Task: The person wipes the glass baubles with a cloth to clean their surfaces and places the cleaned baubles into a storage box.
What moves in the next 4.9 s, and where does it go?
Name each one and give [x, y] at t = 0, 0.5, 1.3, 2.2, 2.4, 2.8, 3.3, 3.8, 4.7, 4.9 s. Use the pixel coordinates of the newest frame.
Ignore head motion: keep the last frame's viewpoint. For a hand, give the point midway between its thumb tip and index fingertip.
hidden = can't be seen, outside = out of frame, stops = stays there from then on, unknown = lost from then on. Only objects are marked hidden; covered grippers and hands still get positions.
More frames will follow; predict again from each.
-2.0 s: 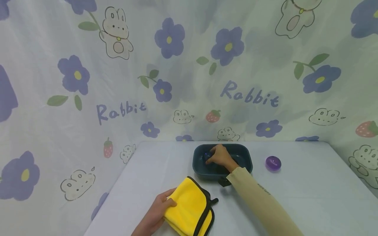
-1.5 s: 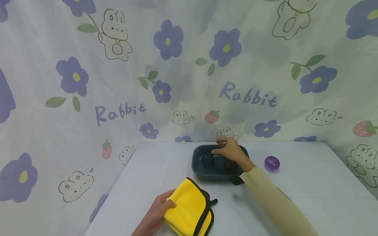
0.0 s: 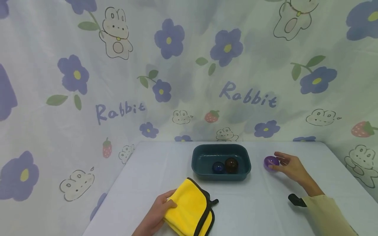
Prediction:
yellow cloth with black trim: [189, 208] [190, 208] [189, 205] [200, 176] [203, 171] [207, 166] [209, 162] [207, 165] [210, 173] [211, 173]
purple glass bauble: [271, 163] [271, 163] [265, 161] [239, 156] [231, 157] [223, 157] [220, 160] [216, 162] [217, 157] [219, 156]
left hand: [172, 199] [172, 199] [174, 193] [185, 164] [188, 159] [197, 156] [203, 156] [204, 159] [203, 162] [204, 163]
right hand: [267, 161] [267, 164] [260, 161] [234, 157] [227, 158] [216, 159] [212, 161] [210, 164] [212, 158] [213, 157]

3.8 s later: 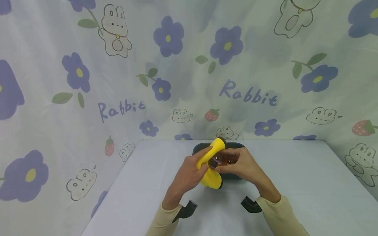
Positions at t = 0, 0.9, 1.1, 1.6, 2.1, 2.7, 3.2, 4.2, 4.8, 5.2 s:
yellow cloth with black trim: [207, 164] [210, 171] [211, 172] [210, 171] [209, 168] [205, 163] [207, 171] [209, 171] [206, 163] [206, 173]
purple glass bauble: [216, 161] [217, 156] [218, 155] [219, 153] [218, 159] [214, 164] [214, 161] [221, 155] [215, 163] [214, 164]
right hand: [209, 162] [212, 157] [213, 156] [215, 155] [212, 159] [207, 167] [208, 163] [214, 156] [208, 165] [207, 166]

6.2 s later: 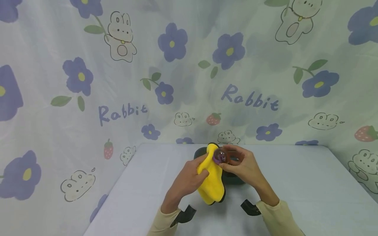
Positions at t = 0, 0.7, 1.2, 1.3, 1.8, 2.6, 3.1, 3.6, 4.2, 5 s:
yellow cloth with black trim: [211, 177] [211, 171] [207, 165] [208, 166] [210, 175] [212, 175] [211, 172] [207, 166] [211, 176] [213, 175]
purple glass bauble: [220, 157] [222, 162] [216, 168] [217, 168] [217, 163] [222, 157] [222, 161] [217, 168] [217, 163] [222, 157]
right hand: [215, 157] [215, 164] [210, 169] [210, 169] [212, 165] [215, 157] [215, 161] [209, 169] [211, 165] [216, 158]

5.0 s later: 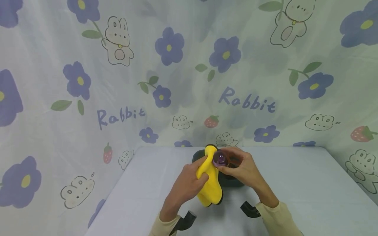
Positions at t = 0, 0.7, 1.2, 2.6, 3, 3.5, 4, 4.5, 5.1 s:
yellow cloth with black trim: [211, 178] [208, 169] [205, 168] [208, 176] [207, 172] [205, 169] [205, 180] [208, 179] [209, 179]
purple glass bauble: [220, 159] [218, 168] [215, 170] [219, 160] [217, 164] [215, 169] [213, 169] [215, 163] [219, 160]
right hand: [213, 160] [210, 169] [207, 172] [212, 161] [210, 165] [207, 171] [207, 171] [210, 165] [213, 160]

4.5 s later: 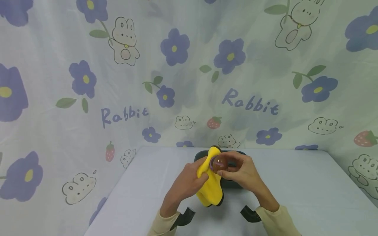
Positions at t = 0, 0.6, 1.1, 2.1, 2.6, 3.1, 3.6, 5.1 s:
purple glass bauble: [218, 163] [221, 160] [222, 164] [215, 171] [217, 161] [222, 160] [223, 162] [217, 163]

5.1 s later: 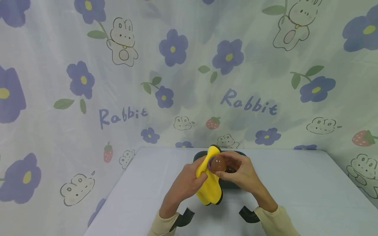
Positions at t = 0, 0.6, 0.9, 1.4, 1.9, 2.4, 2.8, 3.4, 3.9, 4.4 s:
yellow cloth with black trim: [209, 179] [211, 179] [209, 174] [206, 168] [204, 180] [209, 181] [209, 181] [207, 174] [202, 169] [204, 184]
purple glass bauble: [216, 164] [222, 160] [221, 164] [215, 172] [214, 172] [216, 165] [218, 162] [219, 165] [212, 174] [213, 172]
right hand: [211, 166] [216, 160] [214, 163] [207, 174] [206, 174] [211, 166] [214, 163] [211, 167] [204, 175] [207, 174]

